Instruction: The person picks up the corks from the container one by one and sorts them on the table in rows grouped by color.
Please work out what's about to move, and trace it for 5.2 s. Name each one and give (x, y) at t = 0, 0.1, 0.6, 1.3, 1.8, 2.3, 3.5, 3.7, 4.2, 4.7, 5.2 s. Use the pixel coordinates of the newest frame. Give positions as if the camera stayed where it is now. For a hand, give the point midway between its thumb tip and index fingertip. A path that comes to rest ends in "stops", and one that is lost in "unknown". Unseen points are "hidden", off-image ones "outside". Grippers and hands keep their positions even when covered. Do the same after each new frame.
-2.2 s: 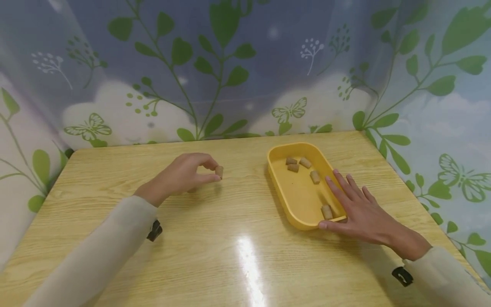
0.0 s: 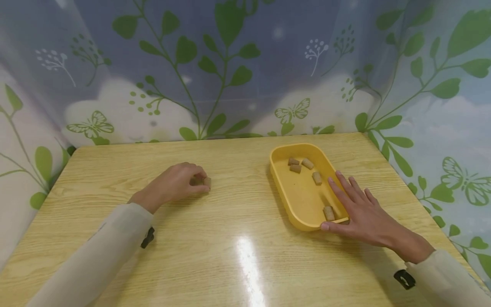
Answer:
left hand: (209, 184) (209, 184) (209, 185) (214, 181) (225, 178) (241, 180) (291, 189) (299, 193) (311, 200) (317, 205) (323, 210)

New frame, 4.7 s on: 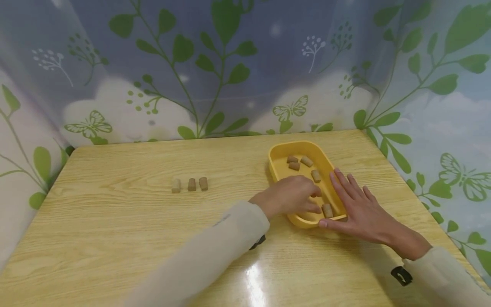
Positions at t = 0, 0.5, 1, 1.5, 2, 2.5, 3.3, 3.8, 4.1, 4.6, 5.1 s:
light tan cork: (327, 210) (327, 210) (328, 209) (328, 208) (320, 200) (304, 186) (260, 172) (235, 170) (224, 171) (208, 179) (194, 186)
left hand: (315, 202) (322, 207) (320, 209) (318, 209) (314, 202) (300, 188) (259, 173) (235, 171) (225, 172) (210, 178) (196, 184)

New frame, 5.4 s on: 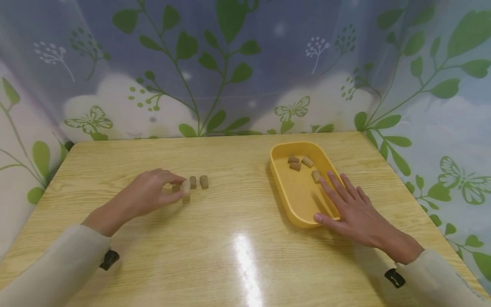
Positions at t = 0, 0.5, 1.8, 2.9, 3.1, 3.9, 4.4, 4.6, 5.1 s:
light tan cork: (186, 188) (178, 195) (174, 201) stops
yellow plastic tray: (308, 183) (308, 183) (308, 183) (308, 183) (306, 184) (301, 188) (298, 193) (295, 193) (291, 196)
left hand: (189, 187) (181, 192) (179, 198) (180, 192) (181, 191) (186, 189) (191, 189) (192, 188) (197, 188)

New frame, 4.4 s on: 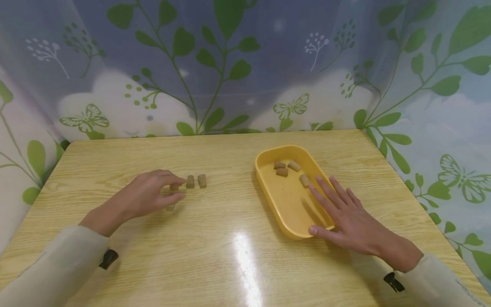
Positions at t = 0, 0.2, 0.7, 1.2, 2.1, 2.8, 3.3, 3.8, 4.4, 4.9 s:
left hand: (189, 188) (190, 187) (195, 187) (212, 182) (258, 172) (286, 176) (290, 178) (293, 184) stops

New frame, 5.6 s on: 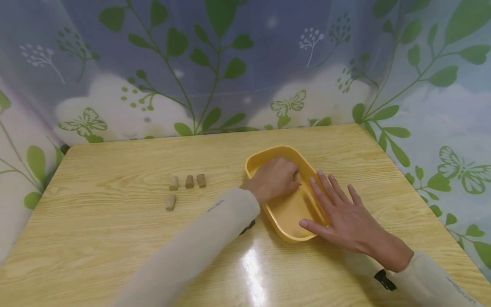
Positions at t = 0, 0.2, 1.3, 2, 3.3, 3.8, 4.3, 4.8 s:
light tan cork: (298, 178) (293, 175) (262, 160) (240, 163) (199, 179) (190, 189) (188, 197) (189, 200)
left hand: (292, 180) (290, 178) (261, 165) (241, 166) (201, 179) (193, 188) (191, 195) (192, 197)

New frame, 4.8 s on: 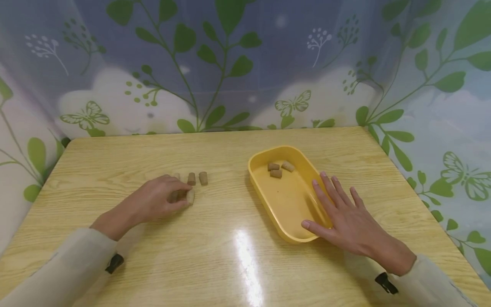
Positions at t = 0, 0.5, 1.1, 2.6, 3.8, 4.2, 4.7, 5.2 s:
left hand: (193, 195) (193, 195) (192, 194) (228, 176) (260, 164) (268, 168) (276, 175) (279, 174)

